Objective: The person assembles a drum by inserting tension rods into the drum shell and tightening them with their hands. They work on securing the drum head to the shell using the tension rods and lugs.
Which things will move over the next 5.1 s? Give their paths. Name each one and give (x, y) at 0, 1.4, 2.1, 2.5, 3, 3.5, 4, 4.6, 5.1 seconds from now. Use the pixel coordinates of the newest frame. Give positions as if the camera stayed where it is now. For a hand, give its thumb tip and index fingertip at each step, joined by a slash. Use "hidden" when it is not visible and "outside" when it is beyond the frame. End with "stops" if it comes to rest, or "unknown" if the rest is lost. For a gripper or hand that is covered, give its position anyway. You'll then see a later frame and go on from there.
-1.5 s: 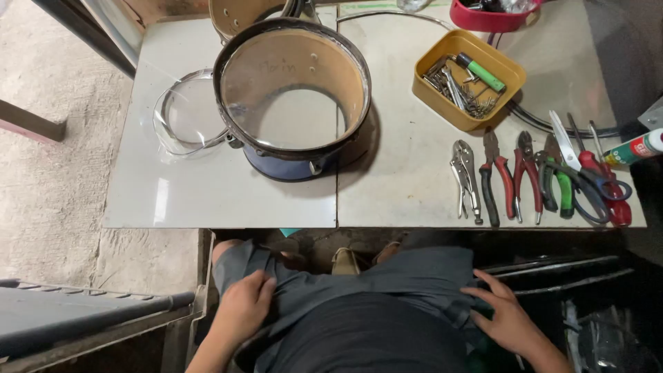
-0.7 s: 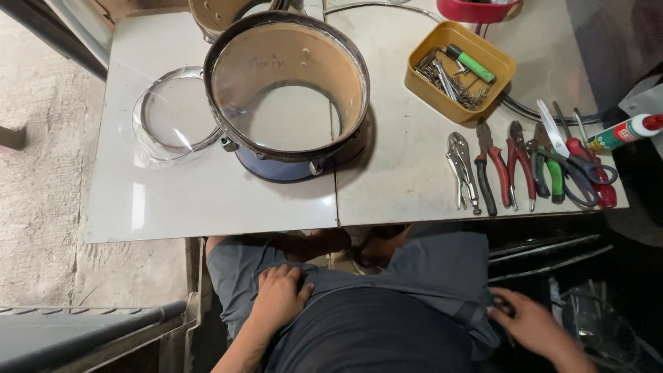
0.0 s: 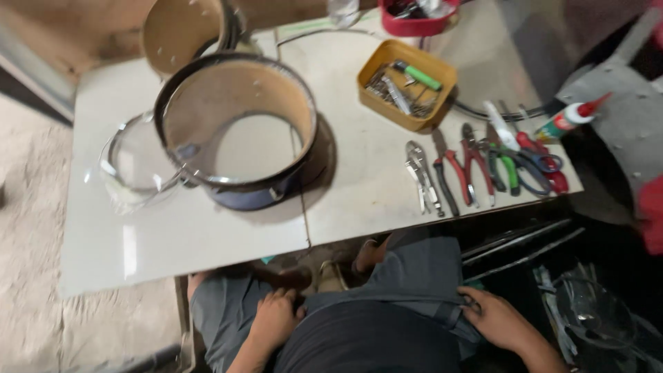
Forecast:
blue drum with clear head and dark hoop: (238, 130) (235, 130) (255, 129) (288, 131) (282, 131) (278, 113) stops
metal tension rod: hidden hidden hidden hidden hidden (452, 61) (368, 58) (273, 115) (196, 162)
left hand: (303, 309)/(296, 299) (178, 139)/(166, 135) (192, 138)/(183, 137) (225, 137)/(208, 132) (216, 138)/(208, 134) (194, 140)/(184, 132) (351, 63)/(360, 55) (227, 106)/(230, 86) (199, 169)/(184, 148)
right hand: (464, 309)/(456, 290) (425, 133)/(423, 128) (354, 137)/(337, 125) (407, 96)/(407, 90) (423, 93)/(414, 94) (447, 68)/(442, 63) (377, 65)/(368, 51) (408, 85)/(407, 86) (435, 47)/(433, 40)

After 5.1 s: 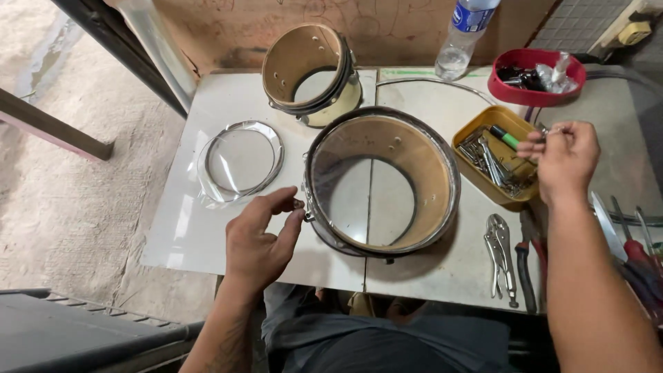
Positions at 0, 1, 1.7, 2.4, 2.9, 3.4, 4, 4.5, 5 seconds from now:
metal tension rod: (298, 204) (327, 258) (325, 258) hidden hidden hidden (296, 188) (282, 254) (281, 258)
spare metal tension rods: (546, 132) hidden hidden (463, 216) (480, 218) (484, 225) hidden hidden hidden
left hand: (299, 212)/(292, 190) (328, 272)/(333, 225) (325, 269)/(315, 218) (306, 200)/(304, 189) (305, 211)/(310, 207) (286, 211)/(290, 202) (277, 182)/(280, 184) (265, 242)/(270, 245) (267, 244)/(269, 247)
right hand: (556, 131)/(556, 125) (451, 180)/(452, 185) (451, 180)/(452, 173) (466, 186)/(459, 181) (484, 204)/(477, 197) (493, 211)/(484, 203) (518, 216)/(525, 240) (532, 156)/(525, 153) (518, 161)/(512, 162)

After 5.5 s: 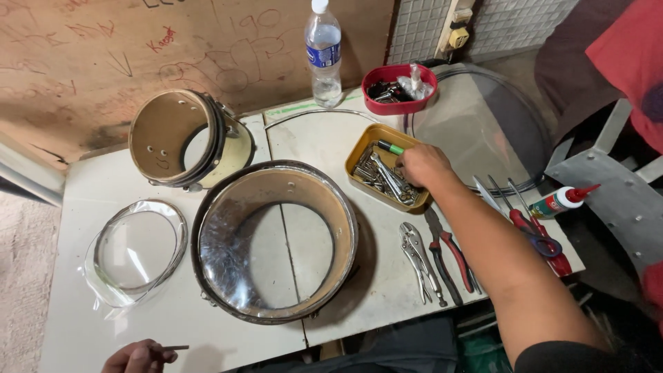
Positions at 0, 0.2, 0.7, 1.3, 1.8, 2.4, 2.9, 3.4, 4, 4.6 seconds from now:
blue drum with clear head and dark hoop: (275, 241) (275, 241) (275, 241) (275, 241) (275, 241) (275, 241) (275, 241) (286, 235) (319, 225) (321, 241)
metal tension rod: (172, 348) (171, 335) (294, 253) (310, 292) (316, 292) (321, 282) (181, 298) (233, 329) (338, 337) (310, 273)
small metal washer: hidden hidden (337, 218) (326, 259) (333, 259) hidden hidden hidden hidden hidden
left hand: (138, 347)/(155, 348) (144, 343)/(145, 333) (293, 260)/(288, 251) (305, 293)/(303, 286) (311, 299)/(310, 293) (320, 301)/(316, 295) (172, 306)/(165, 293) (226, 321)/(227, 296) (328, 322)/(322, 319) (308, 269)/(307, 256)
right hand: (400, 171)/(396, 166) (406, 169)/(402, 171) (339, 218)/(340, 208) (329, 260)/(328, 246) (336, 259)/(339, 245) (337, 272)/(328, 260) (390, 262)/(383, 249) (338, 290)/(340, 271) (381, 209)/(375, 201) (370, 274)/(354, 255)

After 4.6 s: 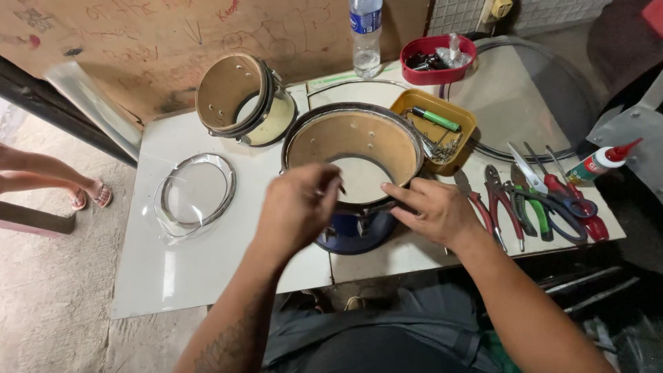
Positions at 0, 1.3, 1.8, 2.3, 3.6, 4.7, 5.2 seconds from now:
metal tension rod: (341, 188) (355, 200) (362, 208) (368, 215) stops
left hand: (340, 182)/(339, 174) (366, 201)/(365, 196) (361, 208)/(360, 210) (358, 213)/(363, 213) (354, 207)/(355, 207) stops
right hand: (395, 206)/(381, 184) (419, 195)/(421, 176) (387, 233)/(387, 227) (367, 231)/(369, 224) (370, 235)/(375, 232) (362, 229)/(372, 226) (363, 225)/(372, 223)

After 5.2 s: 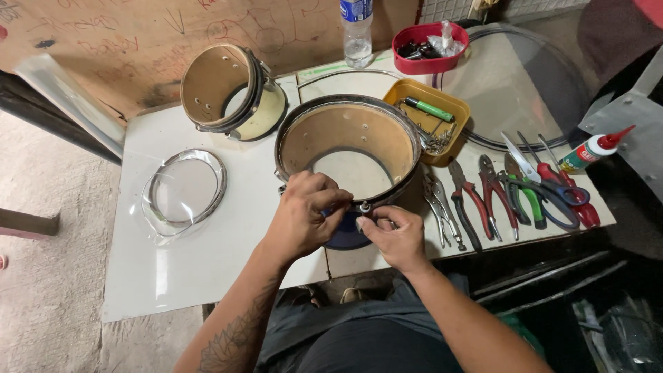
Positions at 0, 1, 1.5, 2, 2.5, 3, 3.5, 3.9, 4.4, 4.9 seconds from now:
spare metal tension rods: (394, 227) (394, 226) (393, 225) (393, 224) (392, 225) (392, 225) (372, 189) (354, 157) (329, 112) (329, 112)
right hand: (359, 219)/(368, 217) (359, 221)/(369, 222) (357, 220)/(369, 220) (359, 220)/(369, 220) (359, 221)/(369, 220) (358, 222)/(372, 220) (414, 209)/(409, 214) (373, 234)/(375, 223) (411, 197)/(412, 175) (360, 221)/(368, 221)

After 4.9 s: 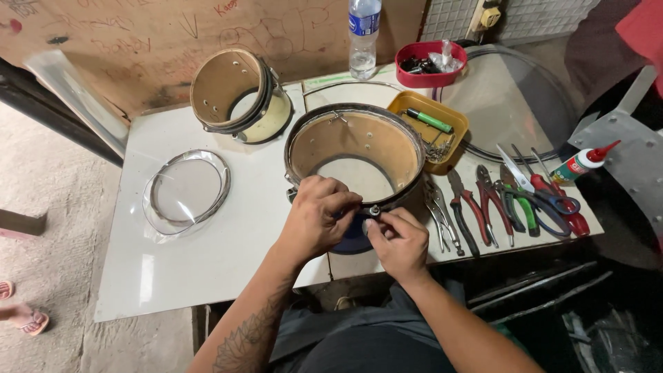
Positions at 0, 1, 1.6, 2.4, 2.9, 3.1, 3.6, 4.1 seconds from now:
left hand: (356, 206)/(358, 203) (356, 206)/(359, 203) (357, 206)/(358, 203) (357, 206)/(359, 203) (355, 208)/(360, 204) (334, 204)/(331, 182) (266, 230)/(261, 217) (258, 231)/(252, 217)
right hand: (368, 221)/(375, 221) (368, 218)/(380, 222) (368, 220)/(378, 223) (370, 221)/(377, 226) (367, 232)/(379, 228) (438, 196)/(439, 193) (447, 133)/(432, 125) (413, 146)/(416, 137)

